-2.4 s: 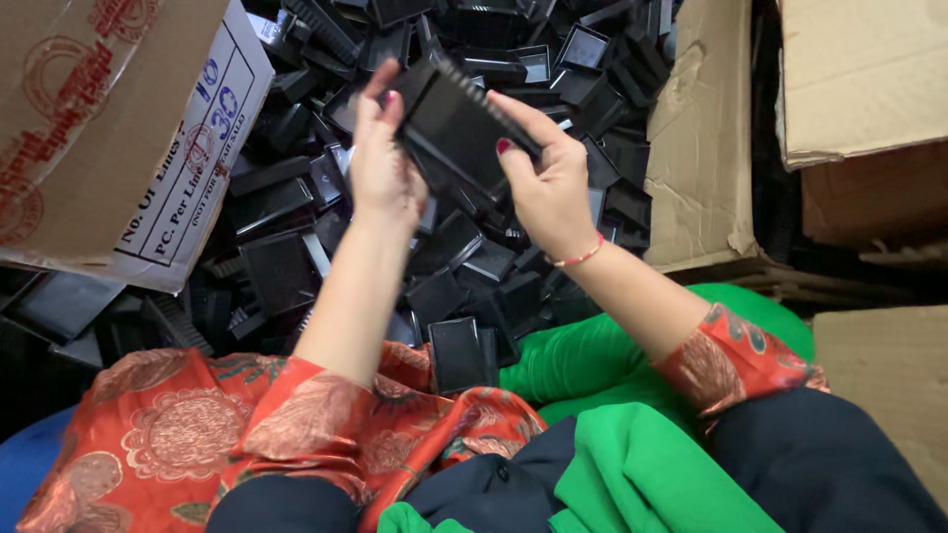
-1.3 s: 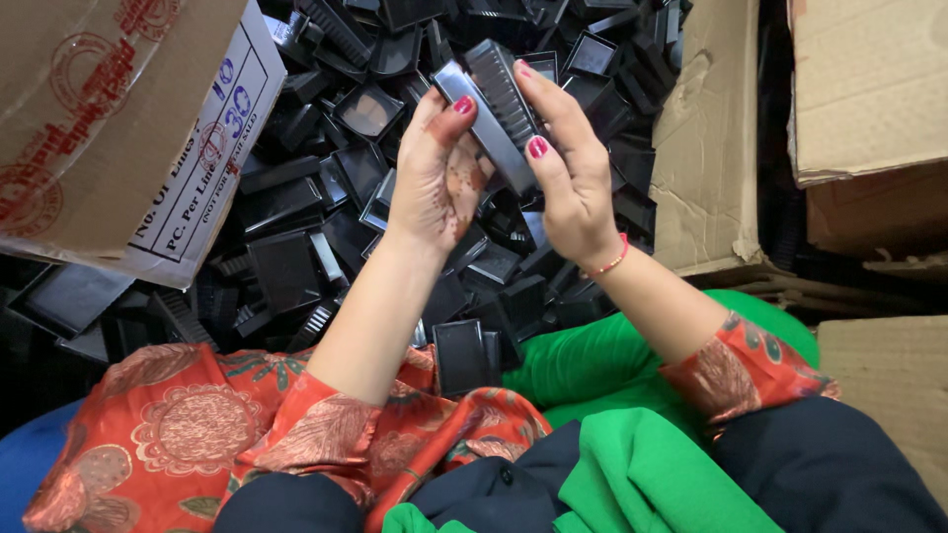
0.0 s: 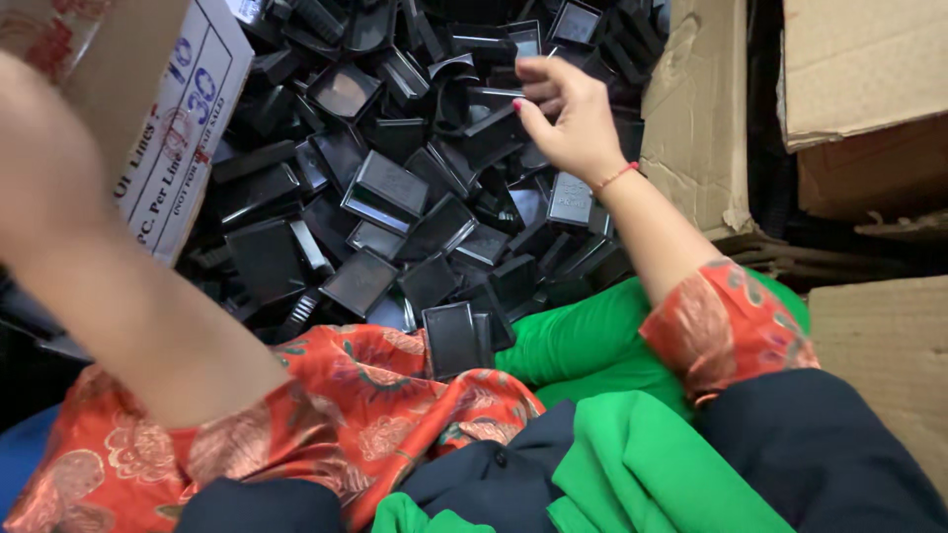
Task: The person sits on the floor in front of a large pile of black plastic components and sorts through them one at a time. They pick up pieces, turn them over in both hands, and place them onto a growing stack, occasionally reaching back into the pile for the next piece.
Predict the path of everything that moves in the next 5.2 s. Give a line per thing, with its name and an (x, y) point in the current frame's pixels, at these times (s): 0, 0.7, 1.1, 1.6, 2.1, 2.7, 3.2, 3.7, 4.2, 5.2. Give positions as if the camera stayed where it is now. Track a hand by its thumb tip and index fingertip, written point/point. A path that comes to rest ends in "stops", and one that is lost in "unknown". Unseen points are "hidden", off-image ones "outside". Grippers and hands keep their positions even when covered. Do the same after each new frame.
black plastic case lid: (385, 190) (385, 190) (403, 145) (413, 93) (423, 76) (409, 72) (381, 78) hidden hidden hidden
ribbed black plastic case base: hidden hidden (457, 136) (472, 109) (471, 70) (463, 81) (471, 66) (446, 107) hidden hidden
black plastic case lid: hidden hidden hidden (460, 195) (460, 195) (460, 195) (460, 195) (460, 195) (460, 195) (486, 131)
right hand: (519, 110)/(521, 70) (521, 228)/(529, 177) (465, 198)/(458, 151) (486, 98)/(473, 51) (486, 97)/(474, 17) (469, 156)/(463, 25) (485, 117)/(470, 18) (464, 173)/(438, 77) (455, 136)/(454, 71) (508, 117)/(489, 126)

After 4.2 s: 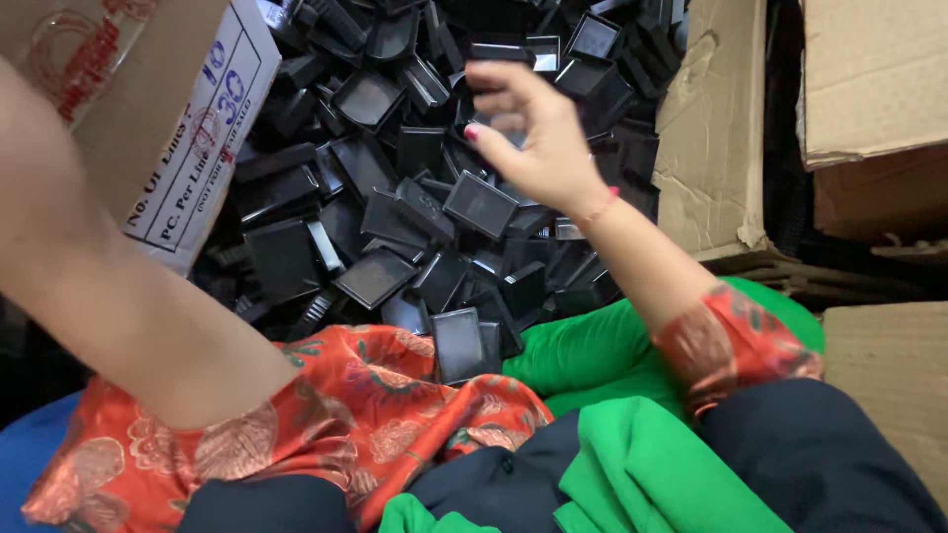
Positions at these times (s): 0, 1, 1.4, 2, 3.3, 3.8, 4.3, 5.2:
black plastic case lid: (480, 204) (504, 140) (516, 105) (549, 93) hidden hidden hidden hidden
ribbed black plastic case base: hidden hidden (454, 89) (489, 110) hidden hidden hidden hidden
ribbed black plastic case base: hidden (522, 198) (522, 198) (522, 198) (522, 198) (522, 198) (557, 98) (537, 36)
black plastic case lid: hidden hidden hidden hidden hidden hidden (535, 220) (472, 85)
left hand: (137, 101)/(72, 51) (429, 262)/(440, 189) (470, 115)/(461, 75) (515, 155)/(466, 37) unknown
right hand: (474, 144)/(475, 81) (524, 127)/(506, 135) (538, 141)/(529, 86) (578, 137)/(560, 68) (533, 184)/(536, 154) (533, 215)/(540, 179) (587, 107)/(590, 93) (579, 67)/(557, 3)

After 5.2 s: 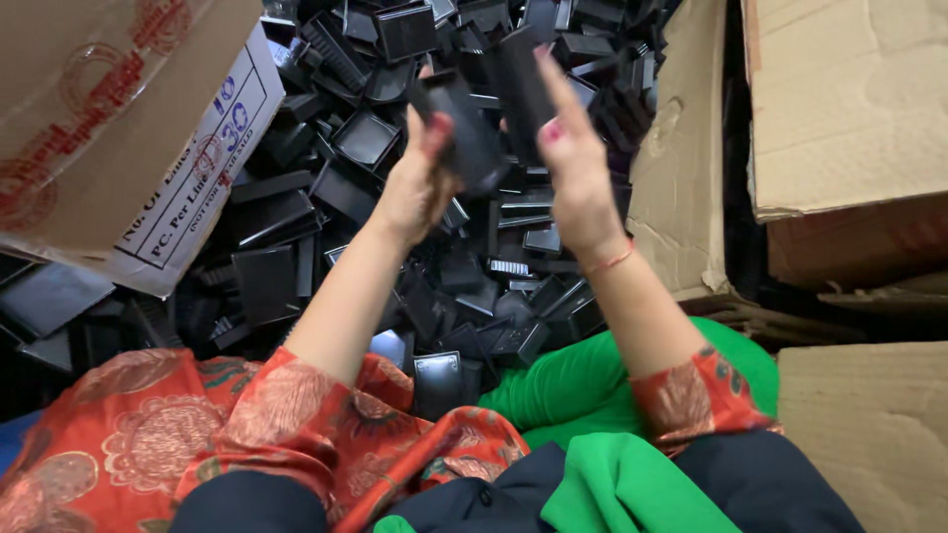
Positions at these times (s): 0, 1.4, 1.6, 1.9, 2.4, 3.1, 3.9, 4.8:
black plastic case lid: hidden (411, 193) (411, 193) (411, 193) (406, 176) (350, 133) (459, 157) (486, 177)
right hand: (558, 122)/(540, 67) (544, 134)/(548, 114) (549, 180)/(561, 165) (512, 246)/(564, 195) (491, 216)/(498, 206) (453, 304)/(454, 263) (485, 201)/(511, 91) (496, 216)/(504, 120)

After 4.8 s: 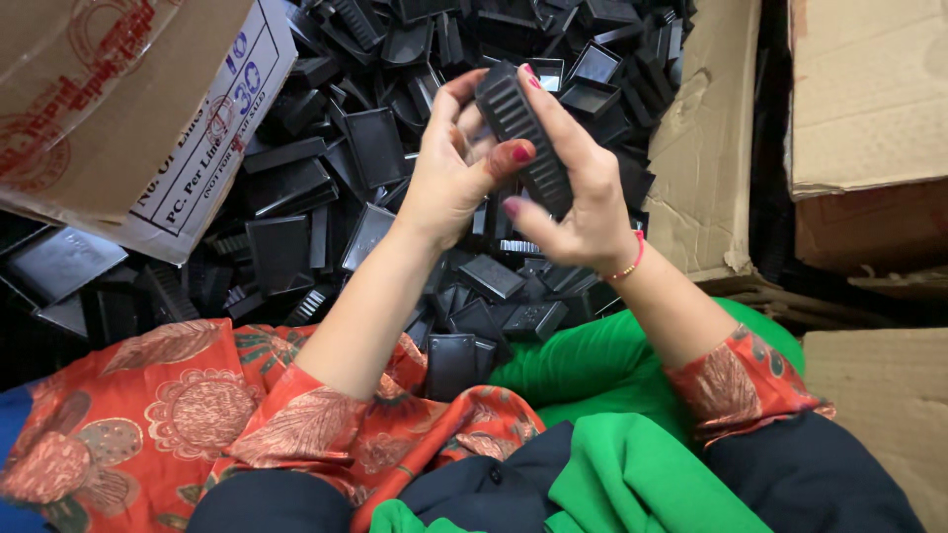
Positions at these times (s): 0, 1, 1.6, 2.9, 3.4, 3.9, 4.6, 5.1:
ribbed black plastic case base: hidden hidden hidden (393, 112) (420, 105) (460, 134) (466, 124) (452, 138)
black plastic case lid: hidden hidden hidden hidden (480, 157) (488, 126) (503, 129) (478, 139)
right hand: (522, 187)/(536, 83) (510, 164)/(504, 124) (489, 190)/(477, 164) (483, 196)/(486, 167) (484, 173)/(489, 143) (506, 159)/(507, 90) (528, 151)/(517, 80) (498, 197)/(490, 123)

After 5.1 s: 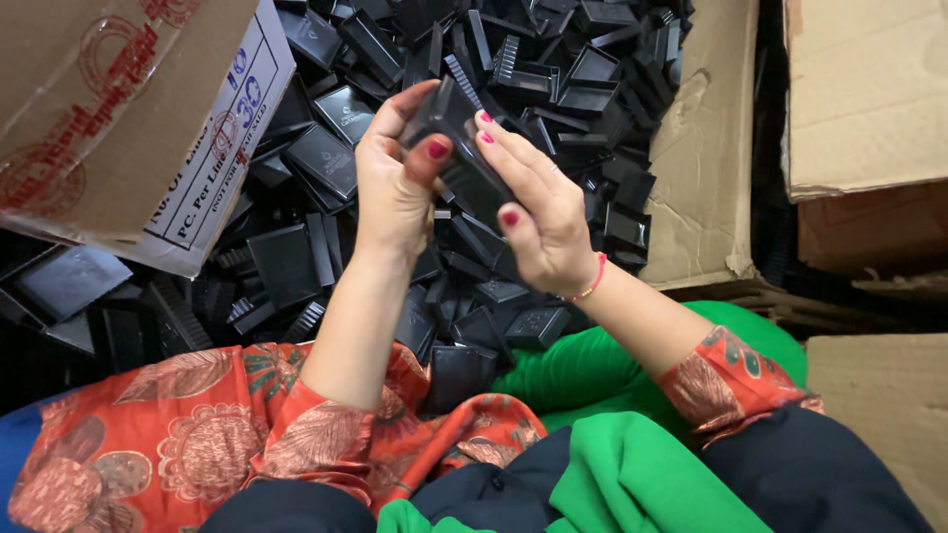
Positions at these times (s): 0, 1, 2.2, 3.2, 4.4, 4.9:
black plastic case lid: hidden hidden (416, 78) (470, 99) hidden hidden
left hand: (439, 143)/(434, 85) (377, 70)/(344, 19) (424, 50)/(421, 11) (460, 99)/(469, 20) unknown
right hand: (495, 208)/(485, 136) (528, 146)/(534, 116) (507, 108)/(550, 48) (547, 149)/(542, 45) (533, 197)/(545, 169) (516, 231)/(511, 213)

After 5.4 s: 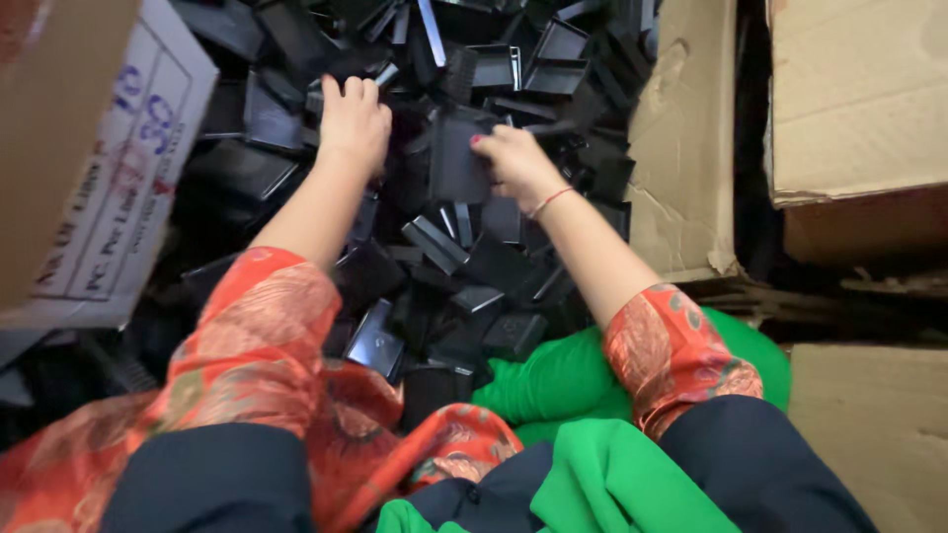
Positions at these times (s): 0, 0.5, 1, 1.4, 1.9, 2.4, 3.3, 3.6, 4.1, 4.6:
black plastic case lid: hidden (330, 177) (378, 97) (368, 127) hidden hidden hidden hidden hidden hidden
black plastic case lid: hidden hidden hidden hidden hidden hidden (452, 118) (368, 184) (437, 91) (418, 114)
ribbed black plastic case base: hidden hidden hidden hidden hidden hidden (433, 192) (413, 92) (380, 139) (358, 128)
left hand: (382, 141)/(378, 110) (367, 196)/(328, 125) (427, 161)/(376, 18) (392, 190)/(330, 24) (363, 314)/(194, 184) (386, 220)/(379, 167) (411, 158)/(419, 145) (324, 118)/(379, 108) (332, 134)/(402, 91) (421, 204)/outside
right hand: (477, 140)/(479, 147) (618, 43)/outside (445, 160)/(432, 61) (403, 205)/(402, 83) (418, 218)/(440, 124) (505, 266)/(510, 233) (470, 106)/(475, 84) (395, 215)/(359, 118) (563, 88)/(437, 76) (504, 180)/(495, 47)

